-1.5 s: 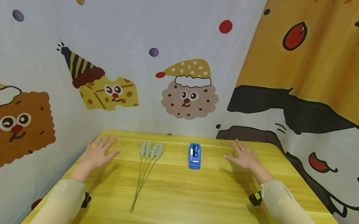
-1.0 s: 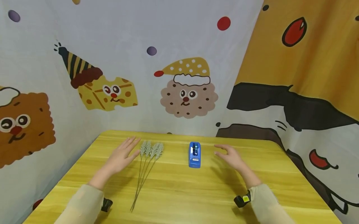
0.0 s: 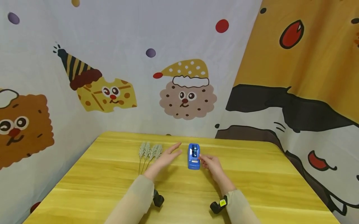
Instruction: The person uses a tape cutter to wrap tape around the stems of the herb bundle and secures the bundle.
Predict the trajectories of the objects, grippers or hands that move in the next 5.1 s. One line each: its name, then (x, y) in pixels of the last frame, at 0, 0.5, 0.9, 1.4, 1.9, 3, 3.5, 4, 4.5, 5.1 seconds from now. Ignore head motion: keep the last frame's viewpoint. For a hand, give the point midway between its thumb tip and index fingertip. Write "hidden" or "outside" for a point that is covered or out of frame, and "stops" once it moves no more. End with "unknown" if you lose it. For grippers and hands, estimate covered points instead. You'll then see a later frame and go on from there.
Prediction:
left hand: (182, 147) (191, 151) (193, 153) stops
right hand: (200, 158) (198, 161) (198, 161) (197, 160) (196, 160) (195, 160) (196, 160) (195, 161) (195, 165) (196, 168)

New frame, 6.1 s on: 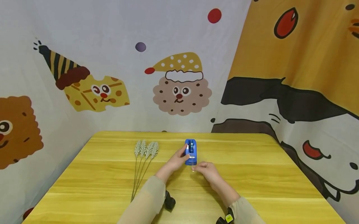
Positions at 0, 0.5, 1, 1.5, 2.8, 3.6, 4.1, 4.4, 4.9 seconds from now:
clear tape strip: (193, 164) (193, 166) (193, 168) (194, 170) stops
right hand: (193, 170) (195, 172) (195, 175) (195, 179) (195, 184) stops

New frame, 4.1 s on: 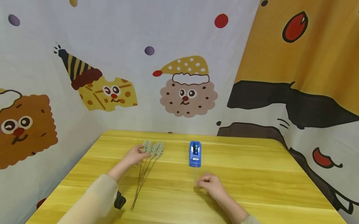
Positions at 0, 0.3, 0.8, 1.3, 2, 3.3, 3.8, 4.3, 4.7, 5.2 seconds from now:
pale green herb bundle: (146, 163) (146, 163) (147, 162) (148, 161) (146, 159) (159, 165) (173, 201) (193, 208) (202, 191) (205, 182)
left hand: (148, 151) (143, 158) (146, 164) (146, 165) (143, 167) (149, 180) (159, 200) (178, 206) (190, 195) (196, 185)
right hand: (197, 185) (197, 185) (197, 185) (196, 185) (196, 185) (199, 182) (199, 179) (199, 177) (199, 172) (200, 175)

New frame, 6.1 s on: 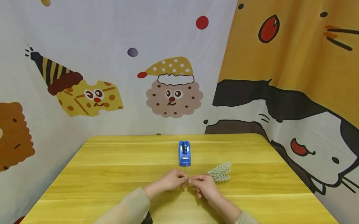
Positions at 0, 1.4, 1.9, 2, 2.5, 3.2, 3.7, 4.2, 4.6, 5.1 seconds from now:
pale green herb bundle: (206, 175) (202, 174) (200, 172) (200, 172) (201, 172) (200, 173) (200, 174) (200, 174) (198, 173) (195, 174)
left hand: (188, 183) (187, 178) (185, 176) (185, 176) (186, 178) stops
right hand: (189, 182) (189, 181) (188, 178) (188, 178) (188, 177) (189, 178) (188, 179) (188, 178) (190, 182) (193, 174)

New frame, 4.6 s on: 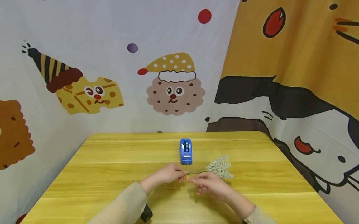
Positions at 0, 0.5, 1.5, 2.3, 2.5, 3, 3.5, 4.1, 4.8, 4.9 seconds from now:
pale green herb bundle: (200, 171) (197, 173) (194, 176) stops
right hand: (192, 181) (194, 172) (194, 179) (194, 179) (194, 179) (193, 178) stops

